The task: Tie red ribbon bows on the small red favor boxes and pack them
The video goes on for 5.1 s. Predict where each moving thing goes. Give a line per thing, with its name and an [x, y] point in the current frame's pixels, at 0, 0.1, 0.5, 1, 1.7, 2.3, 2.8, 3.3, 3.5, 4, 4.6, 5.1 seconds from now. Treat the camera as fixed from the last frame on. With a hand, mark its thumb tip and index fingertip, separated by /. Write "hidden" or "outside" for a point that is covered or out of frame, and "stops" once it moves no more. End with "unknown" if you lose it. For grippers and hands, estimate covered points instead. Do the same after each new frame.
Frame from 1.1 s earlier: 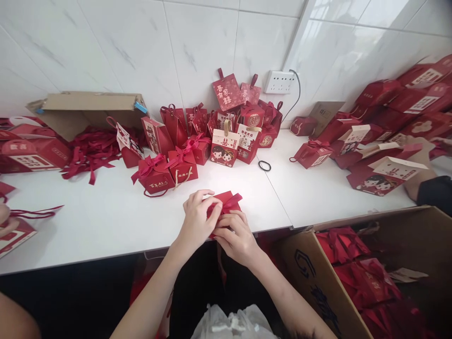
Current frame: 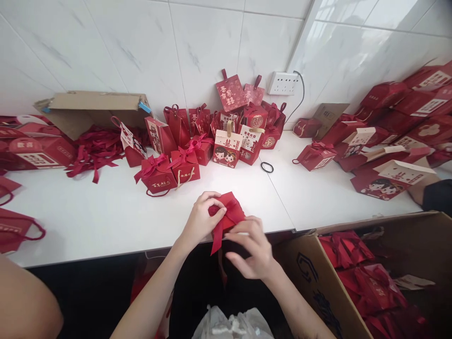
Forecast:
left hand: [223, 207]/[224, 210] [224, 206]/[224, 210] [224, 207]/[224, 209] [224, 206]/[224, 210] [225, 206]/[224, 210] [212, 204]/[209, 215] [208, 207]/[208, 217] [210, 204]/[209, 211] [211, 199]/[207, 210] [227, 208]/[229, 212] [226, 211]/[227, 214] [226, 218]/[218, 196]
right hand: [231, 249]/[229, 241] [252, 226]/[248, 231] [239, 219]/[238, 236] [253, 215]/[241, 231] [263, 205]/[265, 219] [231, 194]/[235, 204] [240, 192]/[240, 203] [224, 204]/[219, 207] [229, 216]/[222, 219] [227, 222]/[221, 224] [223, 234]/[217, 237] [237, 204]/[242, 217]

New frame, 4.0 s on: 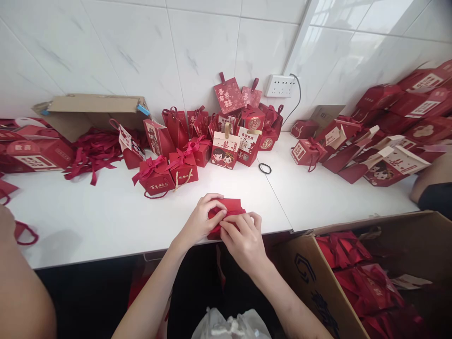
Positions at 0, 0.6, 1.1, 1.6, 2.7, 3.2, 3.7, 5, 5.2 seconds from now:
red favor box with ribbon bow and red cord: [225, 215] [225, 216] [223, 219] [221, 221] [228, 219] [227, 215] [134, 215] stops
red favor box with ribbon bow and gold cord: [183, 169] [183, 169] [183, 169] [183, 169] [183, 169] [183, 169] [183, 169] [242, 211] [243, 212]
left hand: [225, 209]/[226, 213] [224, 212]/[224, 215] [224, 219]/[216, 198] [211, 205]/[207, 217] [210, 204]/[208, 217] [216, 233]/[206, 200] [136, 233]/[117, 221] [229, 221]/[225, 205] [224, 212]/[222, 208]
right hand: [224, 223]/[219, 225] [220, 235]/[215, 238] [235, 205]/[239, 218] [234, 205]/[240, 219] [232, 235]/[241, 199] [225, 233]/[239, 192] [226, 209]/[220, 210] [254, 217]/[252, 202] [262, 215]/[261, 208]

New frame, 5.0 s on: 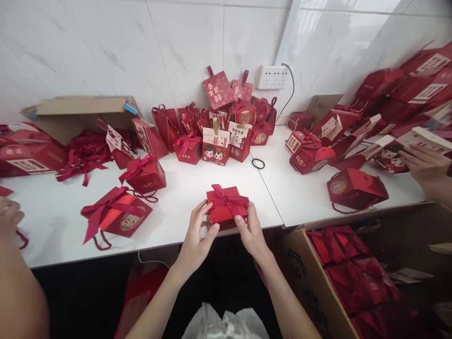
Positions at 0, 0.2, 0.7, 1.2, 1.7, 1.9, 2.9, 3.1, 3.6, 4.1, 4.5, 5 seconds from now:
red favor box with ribbon bow and gold cord: [225, 207] [227, 208] [223, 207] [228, 211] [228, 211] [228, 211] [229, 212] [227, 212] [229, 211] [230, 212] [231, 212] [226, 217]
left hand: [213, 218]/[210, 202] [208, 209]/[208, 205] [219, 216]/[223, 213] [226, 202]/[224, 206] [227, 202]/[226, 207] [227, 202]/[226, 207] [223, 199]/[222, 199] [216, 200]/[216, 198] [217, 201]/[216, 201] [213, 204]/[217, 206] [216, 207]/[227, 213] [221, 243]/[212, 198]
right hand: [238, 213]/[238, 197] [247, 211]/[247, 204] [225, 220]/[217, 219] [228, 227]/[221, 232] [218, 240]/[209, 244] [232, 235]/[230, 230] [237, 198]/[236, 192] [232, 197]/[235, 201] [238, 200]/[239, 203] [242, 201]/[246, 207] [234, 205]/[235, 197] [235, 220]/[226, 215]

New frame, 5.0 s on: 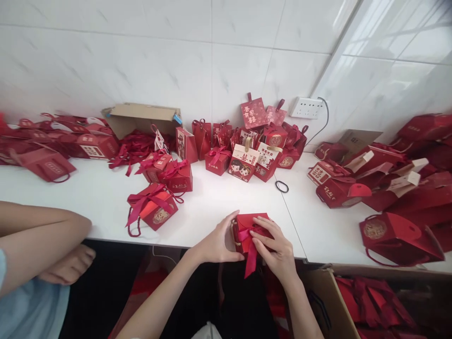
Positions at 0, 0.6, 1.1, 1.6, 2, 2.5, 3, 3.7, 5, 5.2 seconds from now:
red favor box with ribbon bow and gold cord: [251, 234] [181, 226] [154, 212] stops
red favor box with ribbon bow: [218, 161] [218, 161] [218, 161] [215, 158] [233, 223] [236, 224] [236, 222] [240, 230] stops
left hand: [241, 259]/[237, 211] [182, 238]/[155, 215] [192, 207]/[178, 183] [220, 161]/[200, 148] [227, 236]/[223, 197] [216, 218]/[220, 198] [225, 209]/[234, 205] [241, 224]/[242, 226] [233, 216]/[226, 224] [233, 217]/[226, 225]
right hand: [259, 239]/[251, 231] [253, 235]/[239, 232] [241, 235]/[235, 245] [243, 235]/[235, 245] [263, 226]/[252, 234] [223, 239]/[218, 225] [220, 232]/[221, 223] [240, 262]/[239, 251] [257, 217]/[265, 234] [259, 216]/[263, 232]

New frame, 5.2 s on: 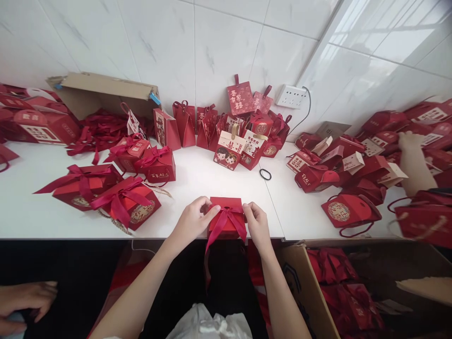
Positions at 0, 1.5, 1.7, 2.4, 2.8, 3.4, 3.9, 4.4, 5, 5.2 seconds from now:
red favor box with ribbon bow: [226, 218] [40, 163] [59, 165] stops
red favor box with ribbon bow and red cord: [158, 166] [158, 166] [158, 166] [180, 169] [231, 203] [234, 205] [234, 202] [233, 206] stops
left hand: [219, 206]/[212, 214] [75, 168]/outside [85, 172]/outside [193, 178]/[181, 166] [218, 192]/[219, 185] [218, 205]/[218, 210] [227, 214]/[225, 221] [228, 194]/[228, 196] stops
right hand: [244, 203]/[248, 218] [245, 217]/[245, 230] [245, 217]/[244, 229] [237, 223]/[236, 232] [251, 217]/[258, 200] [256, 210]/[260, 201] [235, 217]/[228, 217] [241, 224]/[236, 224] stops

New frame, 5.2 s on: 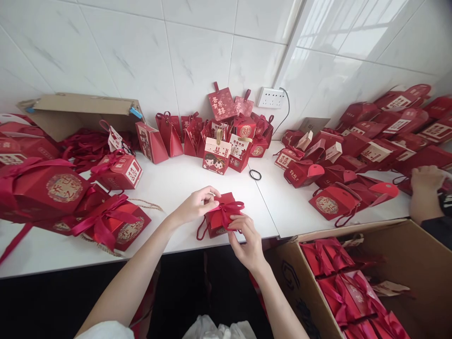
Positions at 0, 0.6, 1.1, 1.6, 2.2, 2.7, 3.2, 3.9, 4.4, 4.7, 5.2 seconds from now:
left hand: [218, 202]/[220, 200] [228, 205]/[223, 207] [227, 205]/[224, 209] [224, 207]/[220, 211] [225, 208]/[219, 212] [212, 199]/[210, 199] [210, 206]/[204, 218] [213, 208]/[212, 210] [214, 205]/[213, 206] [203, 203]/[200, 202] [214, 220]/[210, 229]
right hand: [232, 230]/[228, 231] [220, 235]/[214, 238] [216, 238]/[211, 243] [214, 240]/[208, 244] [240, 210]/[245, 223] [255, 203]/[253, 215] [235, 199]/[240, 212] [224, 231]/[227, 202] [225, 231]/[226, 203] [227, 232]/[231, 196] [230, 231]/[241, 194]

